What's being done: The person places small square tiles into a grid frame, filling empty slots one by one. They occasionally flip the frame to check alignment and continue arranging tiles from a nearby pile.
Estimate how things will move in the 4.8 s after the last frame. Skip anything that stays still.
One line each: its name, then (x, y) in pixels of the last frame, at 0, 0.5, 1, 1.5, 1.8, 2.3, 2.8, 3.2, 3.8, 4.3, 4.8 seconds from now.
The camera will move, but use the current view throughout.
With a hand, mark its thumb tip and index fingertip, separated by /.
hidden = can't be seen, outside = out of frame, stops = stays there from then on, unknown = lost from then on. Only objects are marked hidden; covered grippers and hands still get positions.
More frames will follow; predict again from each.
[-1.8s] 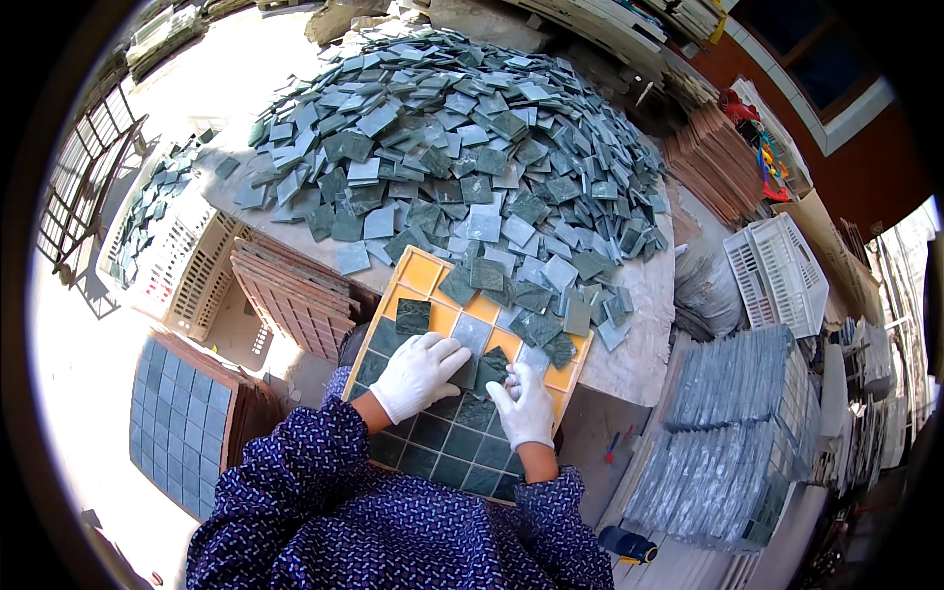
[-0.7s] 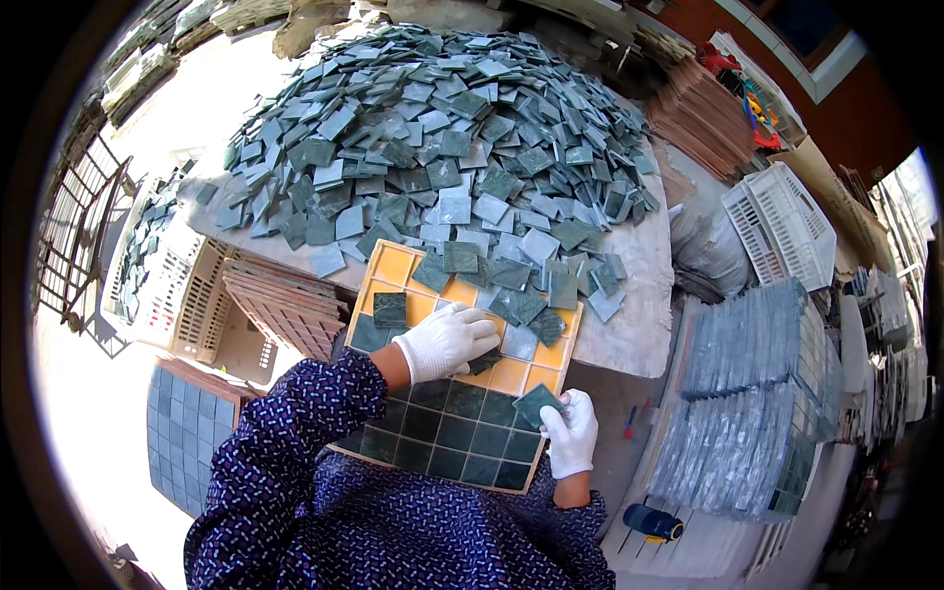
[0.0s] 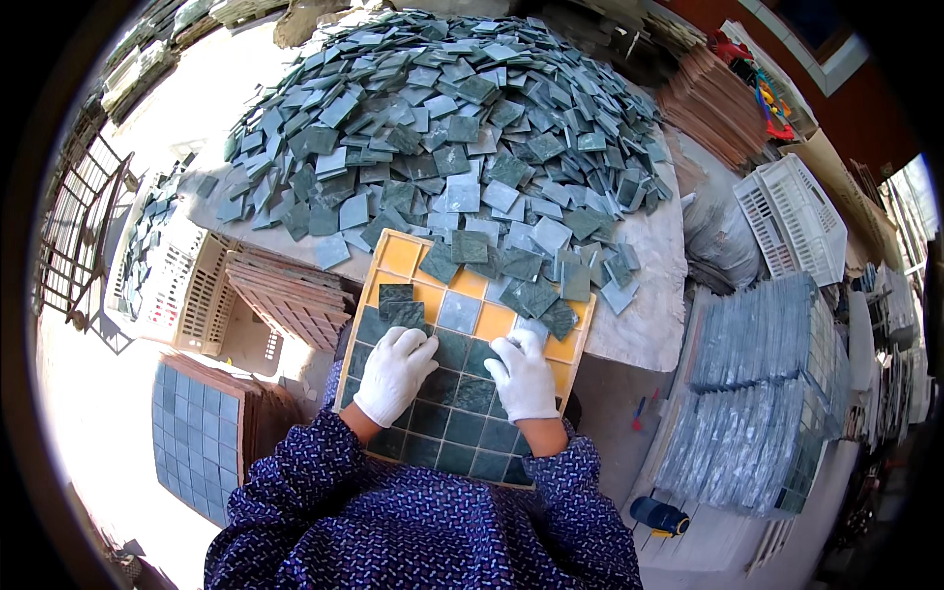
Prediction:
dark green square tile: (484, 358) (470, 356) (456, 352) (456, 352) (456, 352) hidden hidden hidden hidden hidden hidden
dark green square tile: (409, 316) (409, 316) (416, 326) (416, 324) (442, 326) (500, 379) (523, 371) (523, 371) hidden hidden hidden
gray-green square tile: (459, 313) (459, 313) (463, 318) (460, 339) (534, 352) (543, 377) (549, 381) (540, 377) (567, 337) (552, 347) (543, 340)
green marbled square tile: (558, 319) (558, 319) (558, 319) (558, 319) (558, 319) (558, 319) (558, 319) (558, 319) (558, 319) (558, 319) (543, 297)
left hand: (433, 367)/(435, 342) (471, 407)/(480, 362) (424, 364)/(411, 313) (417, 349)/(402, 306) (440, 352)/(436, 309) (489, 403)/(493, 360) (501, 378)/(516, 337) (504, 391)/(516, 350) (544, 319)/(537, 310) (520, 353)/(536, 322) (527, 316)/(547, 276)
right hand: (489, 361)/(495, 345) (485, 331)/(489, 309) (474, 339)/(483, 318) (463, 351)/(477, 314) (527, 371)/(545, 337) (532, 390)/(547, 359) (549, 405)/(564, 368) (539, 398)/(550, 368) (568, 355)/(578, 318) (559, 362)/(565, 332) (572, 315)/(583, 274)

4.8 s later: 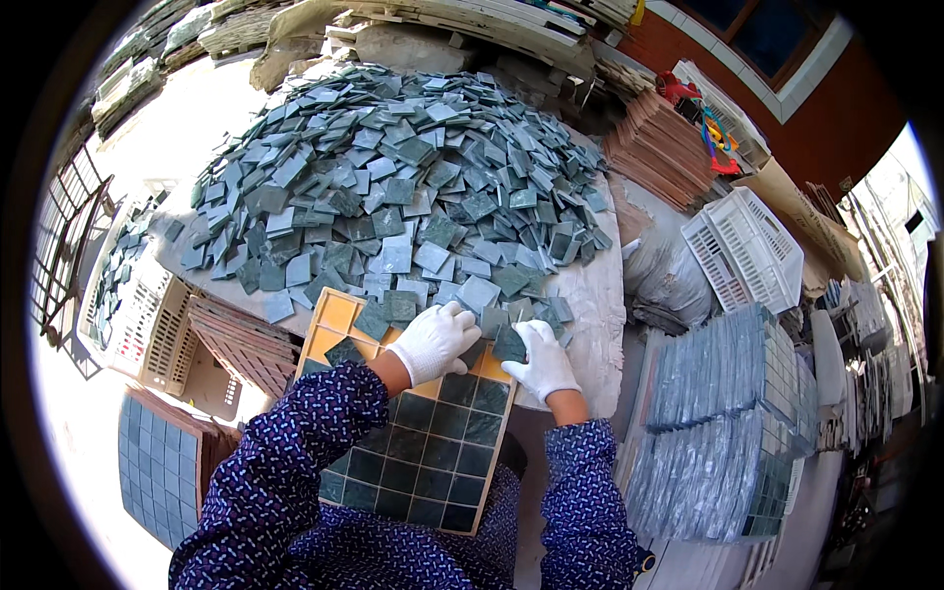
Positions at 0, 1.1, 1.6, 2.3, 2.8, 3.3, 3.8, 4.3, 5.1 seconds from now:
gray-green square tile: (510, 344) hidden (501, 357) (476, 358) hidden hidden hidden hidden (499, 366)
green marbled square tile: (472, 351) (431, 355) (418, 369) hidden hidden hidden hidden hidden hidden
green square tile: hidden (454, 337) (432, 340) (432, 340) (468, 352) (461, 349) (454, 347) stops
green square tile: hidden (412, 306) (412, 306) (412, 306) (415, 317) (418, 328) (422, 339) (395, 370) (402, 384)
left hand: (461, 369)/(480, 331) (430, 400)/(436, 370) (422, 376)/(425, 363) (135, 275)/(146, 266) (440, 371)/(451, 330) (429, 359)/(425, 309) (421, 334)/(427, 309) (380, 385)/(392, 357) (358, 392)/(352, 356)
right hand: (508, 367)/(519, 327) (456, 361)/(476, 311) (437, 399)/(442, 352) (475, 375)/(486, 336) (479, 369)/(506, 338) (460, 356)/(466, 338) (464, 339)/(464, 321) (455, 365)/(453, 353) (400, 396)/(410, 361)

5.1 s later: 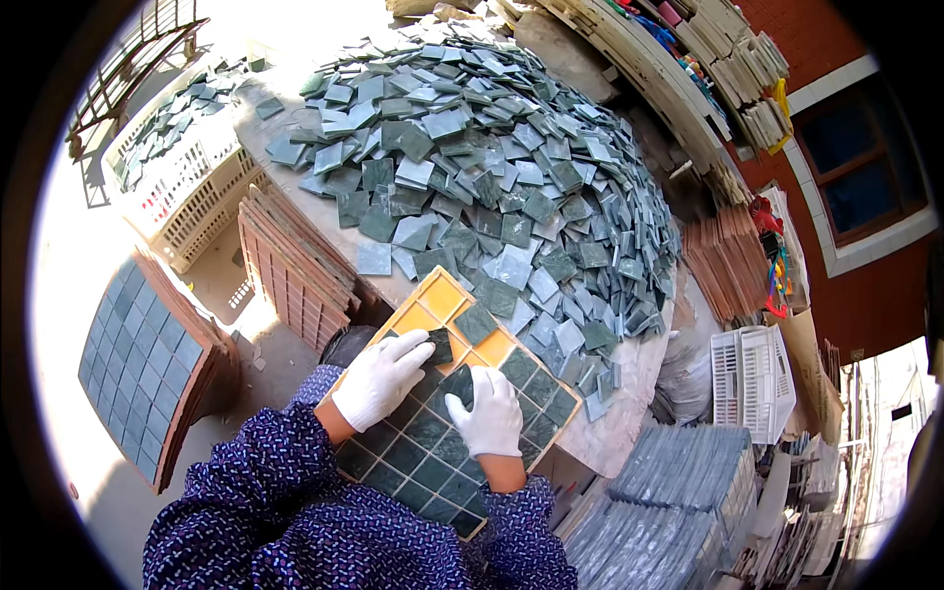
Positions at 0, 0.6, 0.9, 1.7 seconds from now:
dark veined square tile: (437, 347) (445, 354) (445, 358) (454, 357)
green square tile: (475, 324) (478, 324) (503, 338) (496, 347)
left hand: (419, 380)/(431, 345) (429, 370)/(441, 342) (426, 368)/(444, 339) (438, 365)/(463, 341)
right hand: (452, 396)/(476, 367) (470, 350)/(501, 317) (496, 353)/(517, 326) (507, 304)/(526, 289)

